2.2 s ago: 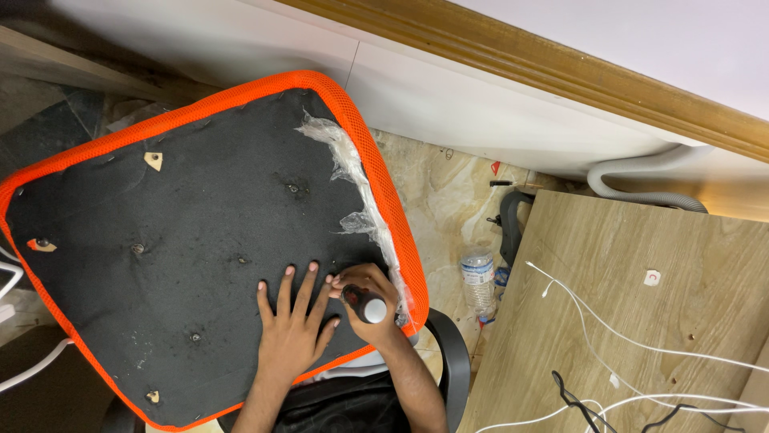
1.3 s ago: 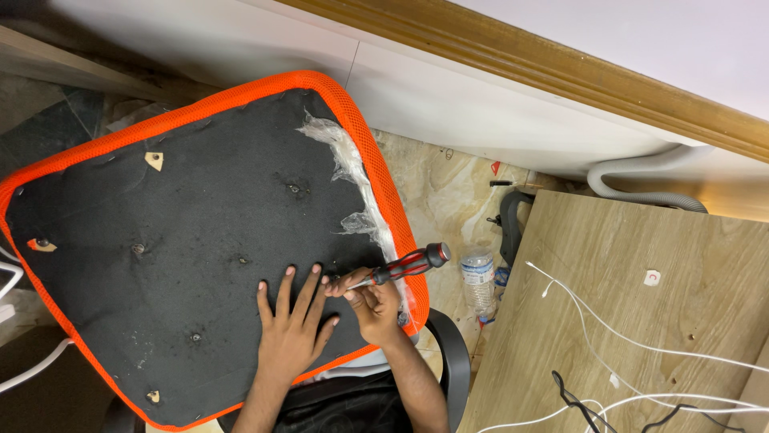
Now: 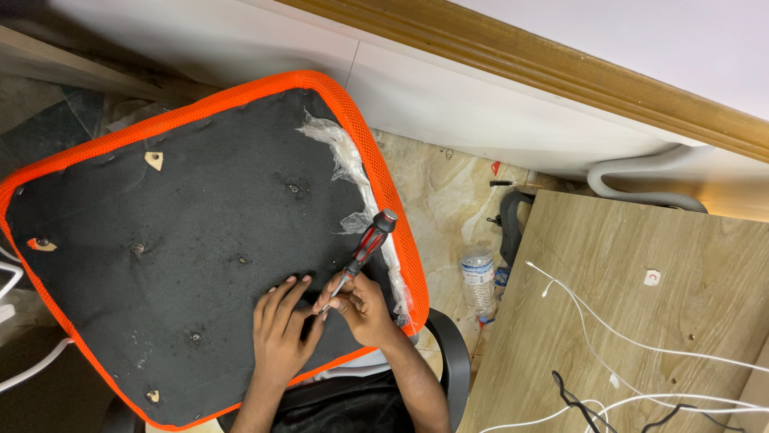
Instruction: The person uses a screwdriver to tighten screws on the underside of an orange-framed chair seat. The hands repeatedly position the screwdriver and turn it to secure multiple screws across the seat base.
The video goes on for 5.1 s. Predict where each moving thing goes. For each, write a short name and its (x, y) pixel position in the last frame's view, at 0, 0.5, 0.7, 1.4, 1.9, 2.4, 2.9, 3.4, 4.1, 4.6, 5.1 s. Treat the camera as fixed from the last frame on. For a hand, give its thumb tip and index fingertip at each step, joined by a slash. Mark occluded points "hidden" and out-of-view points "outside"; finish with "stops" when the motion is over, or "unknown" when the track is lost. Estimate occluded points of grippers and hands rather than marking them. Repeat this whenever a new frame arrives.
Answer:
red and black screwdriver: (361, 255) (372, 283) (369, 280) (258, 330) (264, 335) (268, 345) (284, 344) (434, 302) (268, 317) (214, 354) (211, 375)
black chair seat with orange edging: (214, 247) (214, 247) (214, 247) (214, 247) (214, 247) (214, 248) (221, 247) (241, 249) (266, 251) stops
left hand: (321, 311)/(311, 311) (315, 311)/(300, 306) (306, 310)/(301, 297) (283, 318)/(280, 318) (283, 319)/(284, 322) (281, 323)/(279, 320) (275, 331)/(269, 334) (222, 326)/(221, 319) (198, 326)/(196, 321) (204, 324)/(198, 318) (203, 325)/(201, 316)
right hand: (330, 298)/(330, 290) (326, 297)/(329, 296) (325, 301)/(328, 297) (326, 305)/(311, 297) (322, 300)/(312, 297) (320, 309)/(309, 300) (339, 298)/(328, 302) (378, 288)/(380, 290) (256, 322)/(245, 322) (211, 330)/(215, 329) (208, 332)/(208, 335)

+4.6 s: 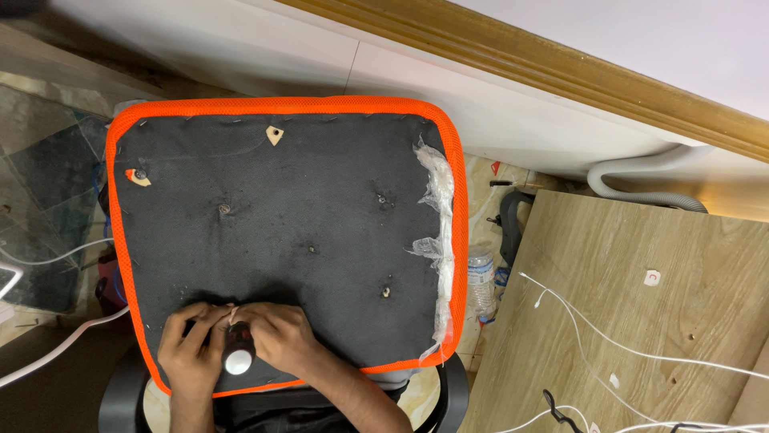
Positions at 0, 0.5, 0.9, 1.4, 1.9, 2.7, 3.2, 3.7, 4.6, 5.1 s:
red and black screwdriver: (239, 342) (237, 363) (236, 346) (173, 370) (185, 362) (206, 356) (200, 339) (203, 344) (204, 347) (194, 376)
black chair seat with orange edging: (287, 242) (287, 243) (289, 242) (283, 242) (283, 241) (286, 239) (285, 232) (310, 236) (299, 236) (299, 236)
left hand: (227, 312)/(222, 306) (227, 313)/(226, 304) (231, 316)/(228, 306) (219, 315)/(221, 306) (223, 315)/(222, 307) (232, 345)/(228, 313) (224, 317)/(225, 312) (234, 315)/(226, 329) (253, 307)/(236, 316) (254, 310)/(241, 316)
right hand: (237, 318)/(241, 317) (234, 319)/(235, 323) (237, 314)/(238, 319) (217, 321)/(216, 320) (223, 316)/(222, 319) (235, 316)/(233, 320) (219, 351)/(218, 311) (214, 330)/(216, 321) (211, 349)/(199, 331) (182, 370)/(186, 343)

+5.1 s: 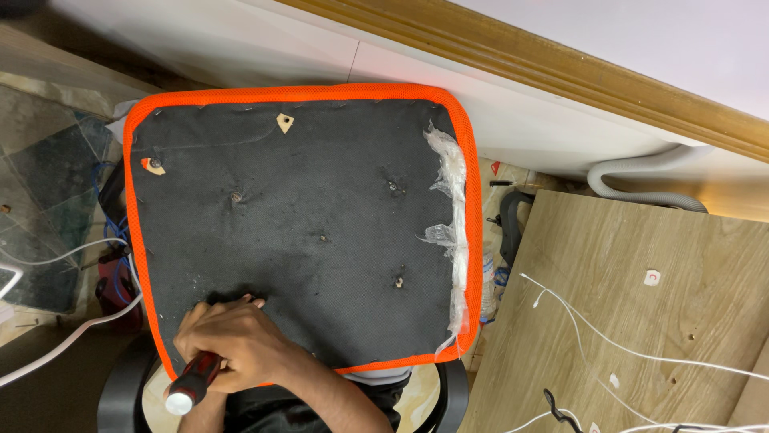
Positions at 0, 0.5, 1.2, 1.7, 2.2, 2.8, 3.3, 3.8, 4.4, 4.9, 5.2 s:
red and black screwdriver: (201, 370) (179, 362) (189, 359) (189, 357) (204, 353) (201, 360) (192, 343) (204, 341) (212, 327) (238, 305) (222, 332)
left hand: (260, 306)/(246, 312) (263, 306)/(249, 312) (262, 308)/(247, 315) (257, 305)/(243, 312) (254, 304)/(240, 313) (256, 305)/(241, 314) (254, 314)/(240, 324) (248, 308)/(232, 320) (246, 301)/(226, 309) (256, 308)/(227, 317) (249, 305)/(231, 320)
right hand: (189, 365)/(192, 339) (184, 357)/(181, 336) (173, 363)/(192, 347) (196, 378)/(204, 332) (211, 369)/(210, 332) (218, 367)/(185, 352) (218, 344)/(199, 322) (224, 341)/(221, 319) (223, 325)/(219, 304) (243, 323)/(240, 285) (239, 329)/(215, 310)

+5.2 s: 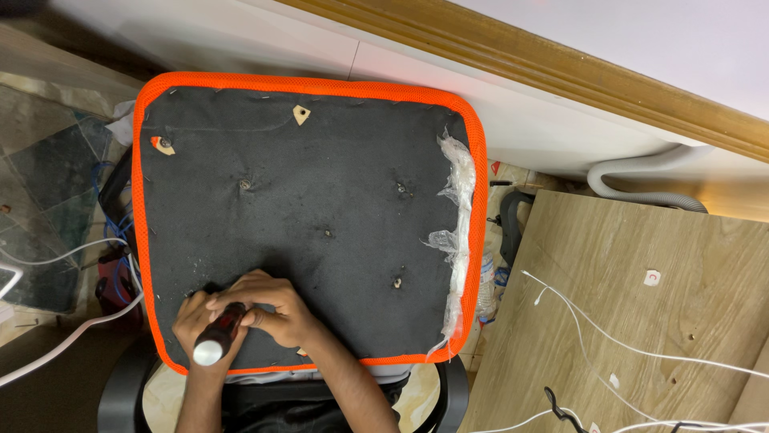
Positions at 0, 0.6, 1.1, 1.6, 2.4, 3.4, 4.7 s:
red and black screwdriver: (223, 327) (192, 333) (196, 327) (180, 338) (208, 324) (202, 329) (183, 330)
left hand: (250, 301)/(232, 315) (239, 298)/(233, 299) (240, 295)/(233, 302) (241, 298)/(235, 290) (243, 297)/(234, 300) (245, 297)/(240, 292) (247, 294)/(231, 307)
right hand: (241, 324)/(217, 304) (228, 301)/(232, 296) (241, 295)/(226, 297) (229, 299)/(230, 300) (236, 304)/(232, 301) (235, 295)/(235, 294) (233, 297)/(225, 297)

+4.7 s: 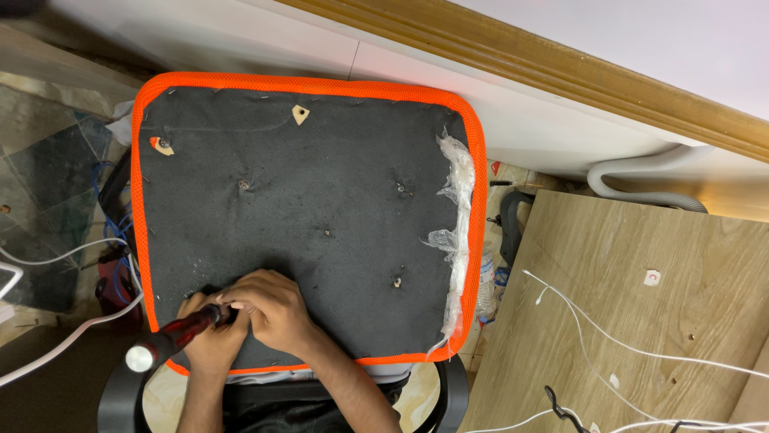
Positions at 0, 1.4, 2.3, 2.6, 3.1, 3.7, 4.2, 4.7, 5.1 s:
red and black screwdriver: (184, 331) (237, 308) (207, 320) (204, 319) (247, 314) (225, 311) (190, 349) (237, 325) (271, 288)
left hand: (247, 295)/(231, 308) (247, 297)/(232, 293) (239, 296)/(228, 308) (241, 299)/(229, 302) (237, 306)/(232, 303) (246, 304)/(232, 292) (245, 302)/(241, 294) (244, 301)/(239, 286) (249, 306)/(236, 297)
right hand: (234, 298)/(226, 298) (246, 299)/(234, 294) (241, 296)/(226, 295) (233, 308)/(228, 294) (254, 295)/(234, 296) (241, 300)/(231, 287) (243, 297)/(236, 298) (249, 294)/(244, 292) (253, 299)/(248, 297)

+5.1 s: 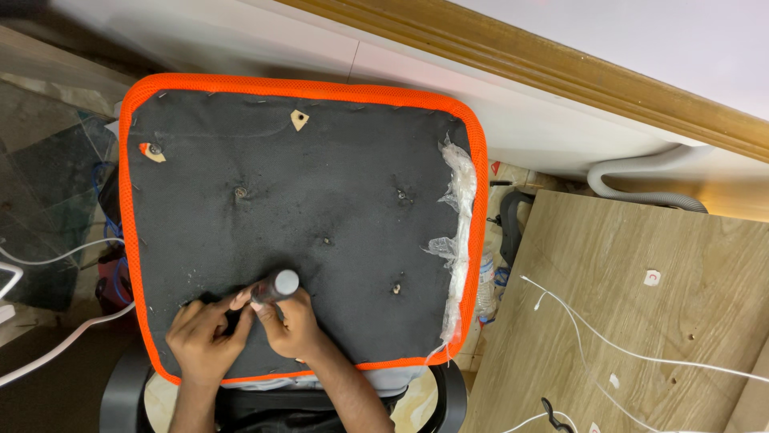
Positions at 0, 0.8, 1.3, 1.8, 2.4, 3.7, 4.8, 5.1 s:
red and black screwdriver: (269, 290) (280, 302) (254, 323) (250, 322) (242, 334) (201, 376) (211, 343) (215, 356)
black chair seat with orange edging: (303, 229) (299, 229) (293, 231) (291, 232) stops
left hand: (247, 308)/(234, 299) (235, 308)/(228, 291) (234, 307)/(232, 297) (230, 310)/(226, 304) (235, 311)/(229, 294) (234, 310)/(233, 296) (236, 323)/(224, 326) (234, 316)/(223, 315)
right hand: (251, 300)/(246, 299) (255, 299)/(249, 305) (239, 311)/(243, 307) (247, 311)/(232, 305) (241, 304)/(242, 308) (228, 319)/(231, 322) (232, 313)/(211, 312) (232, 314)/(222, 313)

